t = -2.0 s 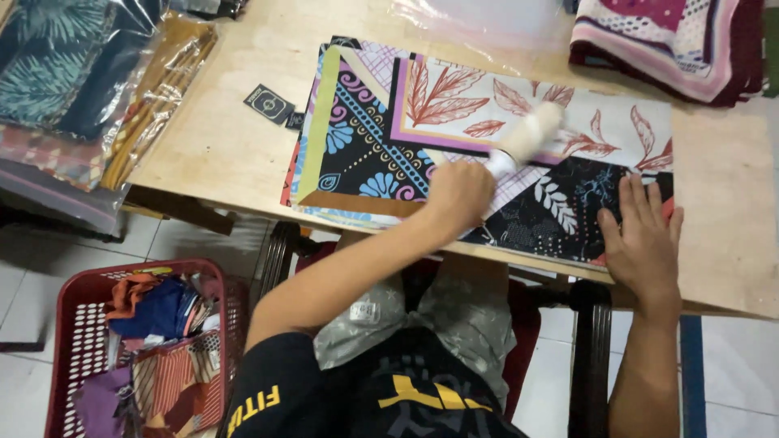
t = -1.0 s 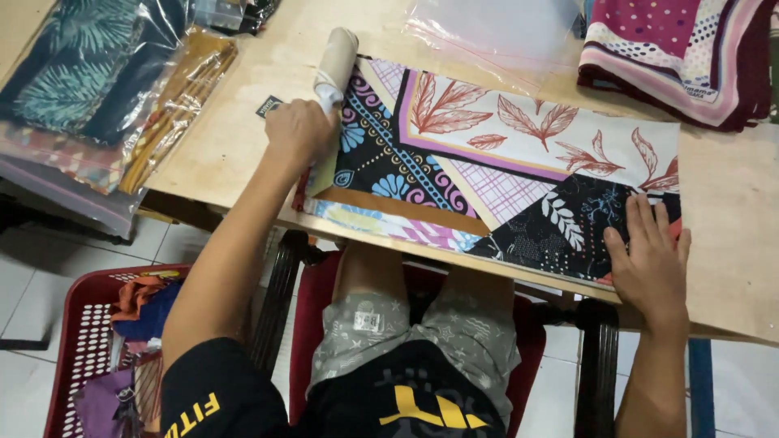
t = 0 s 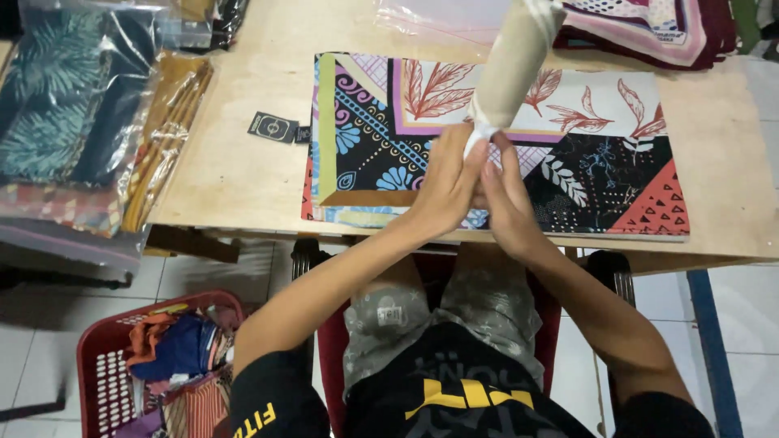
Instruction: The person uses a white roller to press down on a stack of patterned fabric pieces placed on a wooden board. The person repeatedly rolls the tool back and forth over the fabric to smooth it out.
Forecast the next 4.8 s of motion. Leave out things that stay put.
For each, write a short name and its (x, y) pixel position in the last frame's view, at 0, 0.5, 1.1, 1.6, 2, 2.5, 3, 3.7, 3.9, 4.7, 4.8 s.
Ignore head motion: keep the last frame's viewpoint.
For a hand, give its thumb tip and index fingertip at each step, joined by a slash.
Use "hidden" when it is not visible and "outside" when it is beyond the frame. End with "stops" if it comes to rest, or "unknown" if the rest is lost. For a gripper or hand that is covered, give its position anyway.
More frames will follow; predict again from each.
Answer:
white-handled lint roller: (508, 71) (435, 83) (549, 90) (644, 95) (599, 124) (561, 115) (680, 102) (693, 158) (576, 188) (705, 216) (705, 215)
left hand: (484, 146)/(483, 142) (378, 94)/(372, 59) (382, 95)/(366, 59) (382, 96)/(367, 60) (382, 94)/(366, 57) (383, 96)/(367, 60) (380, 97)/(364, 60) (379, 96)/(365, 60) (377, 98)/(362, 62) (411, 160)/(395, 109) (403, 165)/(386, 114)
right hand: (493, 164)/(491, 130) (454, 144)/(460, 132) (550, 139)/(573, 137) (642, 148)/(656, 163) (603, 175)/(627, 188) (572, 175)/(594, 186) (684, 140)/(705, 161) (696, 210)/(720, 230) (599, 251)/(615, 256) (683, 270)/(705, 293) (678, 271)/(707, 292)

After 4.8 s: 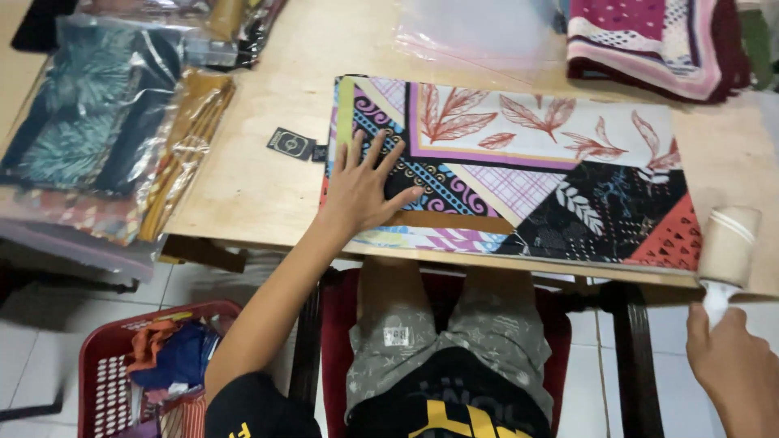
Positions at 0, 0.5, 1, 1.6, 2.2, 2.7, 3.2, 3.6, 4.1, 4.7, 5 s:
white-handled lint roller: (727, 252) (613, 252) (735, 257) (728, 262) (726, 247) outside (632, 124) (642, 120) (559, 116) (560, 144) (722, 154)
left hand: (421, 190)/(406, 139) (419, 194)/(402, 141) (420, 192)/(401, 137) (418, 194)/(398, 140) (423, 193)/(399, 139) (422, 198)/(398, 144) (410, 183)/(387, 144) (431, 118)/(411, 86) (430, 118)/(407, 83) stops
right hand: (699, 308)/(729, 332) (632, 313)/(661, 333) (706, 320)/(732, 336) (708, 317)/(739, 347) (710, 308)/(733, 340) (761, 264)/outside (622, 173)/(643, 188) (626, 172)/(650, 189) (559, 165)/(583, 178) (575, 193)/(598, 211) (698, 193)/(722, 222)

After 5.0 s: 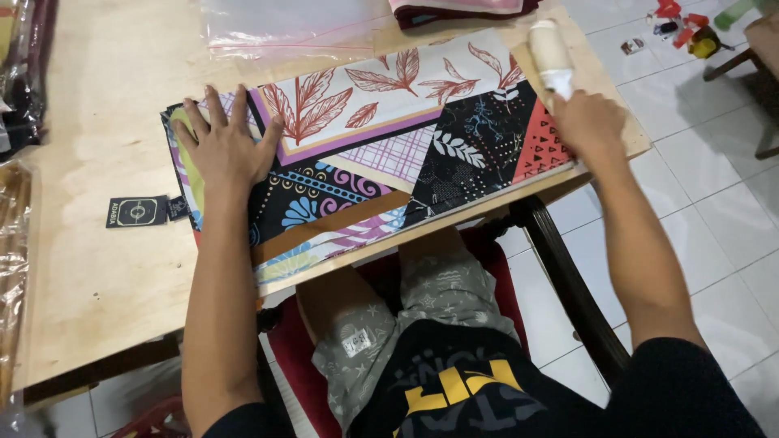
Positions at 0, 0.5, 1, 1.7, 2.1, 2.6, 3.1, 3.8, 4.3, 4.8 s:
white-handled lint roller: (551, 54) (537, 97) (583, 115) (553, 101) (538, 44) (500, 38) (520, 46) (514, 101) (522, 148) (555, 164)
right hand: (547, 95)/(574, 111) (542, 145)/(568, 157) (600, 173)/(617, 183) (569, 154)/(590, 162) (539, 108)/(559, 114) (504, 86)/(526, 94) (520, 90)/(541, 110) (536, 148)/(561, 159) (565, 191)/(575, 208) (594, 215)/(613, 241)

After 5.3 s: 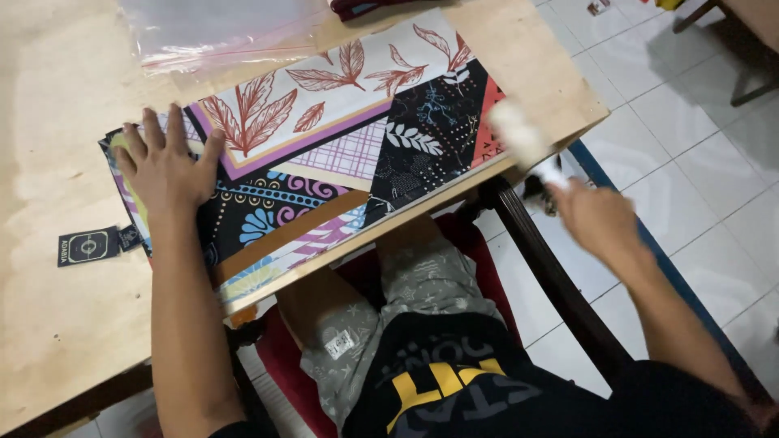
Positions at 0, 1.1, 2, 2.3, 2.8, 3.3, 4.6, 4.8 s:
white-handled lint roller: (521, 137) (355, 38) (256, 108) (125, 145) (170, 230) (182, 182) (118, 319) (154, 300)
left hand: (220, 130)/(173, 105) (224, 132)/(171, 104) (267, 152)/(257, 163) (150, 195)/(134, 189) (195, 265)/(188, 285) (198, 221)/(197, 236) (165, 340)/(158, 365) (199, 348)/(191, 361)
right hand: (554, 186)/(570, 208) (399, 89)/(404, 126) (383, 52)/(375, 21) (380, 46)/(373, 15) (383, 53)/(374, 23) stops

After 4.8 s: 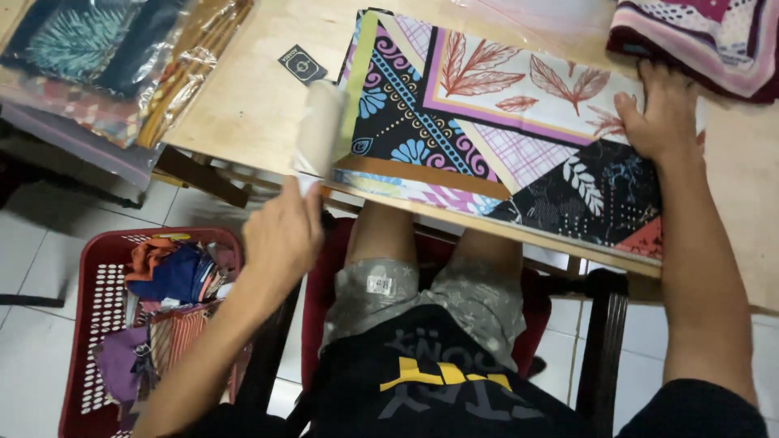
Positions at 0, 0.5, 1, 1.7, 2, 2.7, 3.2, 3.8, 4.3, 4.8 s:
white-handled lint roller: (316, 134) (406, 96) (381, 149) (389, 231) (436, 228) (537, 233) (607, 249) (661, 257) (738, 44) (723, 84)
left hand: (316, 189)/(299, 193) (417, 127)/(432, 106) (348, 78)/(352, 65) (351, 74)/(361, 54) (348, 72)/(358, 52) (347, 72)/(357, 51) (349, 74)/(359, 50) (350, 76)/(359, 51) (403, 33)/outside (467, 28)/(474, 21)
right hand: (619, 97)/(639, 63) (408, 164)/(407, 123) (452, 190)/(425, 149) (494, 229)/(432, 209) (531, 231)/(480, 208) (614, 249)/(589, 227) (687, 266)/(661, 237) (725, 291)/(712, 261) (713, 103)/(708, 87) (744, 121)/(768, 90)

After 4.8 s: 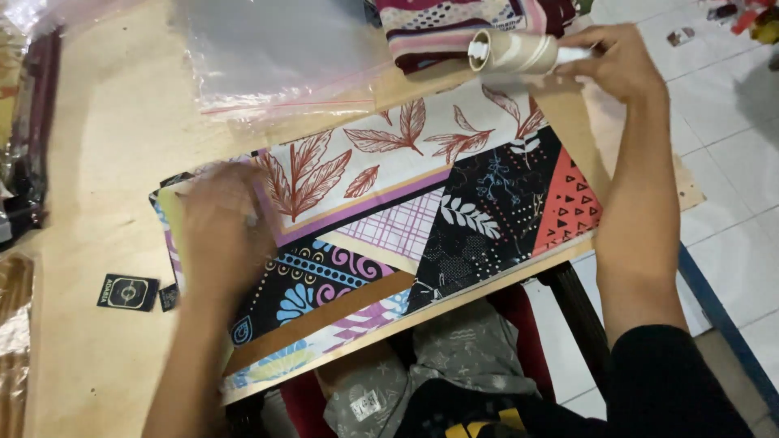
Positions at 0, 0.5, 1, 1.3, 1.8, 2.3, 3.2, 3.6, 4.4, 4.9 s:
white-handled lint roller: (520, 52) (505, 63) (488, 84) (457, 98) (344, 104) (238, 144) (193, 159) (225, 147) (298, 137) (354, 110)
left hand: (259, 186)/(262, 171) (499, 290)/(527, 241) (499, 292)/(527, 241) (498, 294)/(527, 240) (508, 290)/(534, 239) (504, 291)/(521, 235) (505, 291)/(514, 219) (499, 292)/(507, 235) (491, 291)/(508, 244) (491, 290)/(507, 241)
right hand: (557, 73)/(556, 40) (544, 67)/(542, 42) (523, 86)/(512, 64) (489, 91)/(482, 71) (391, 106)/(373, 85) (292, 134)/(270, 119) (249, 151)/(229, 132) (281, 131)/(258, 118) (340, 126)/(318, 110) (397, 101)/(377, 85)

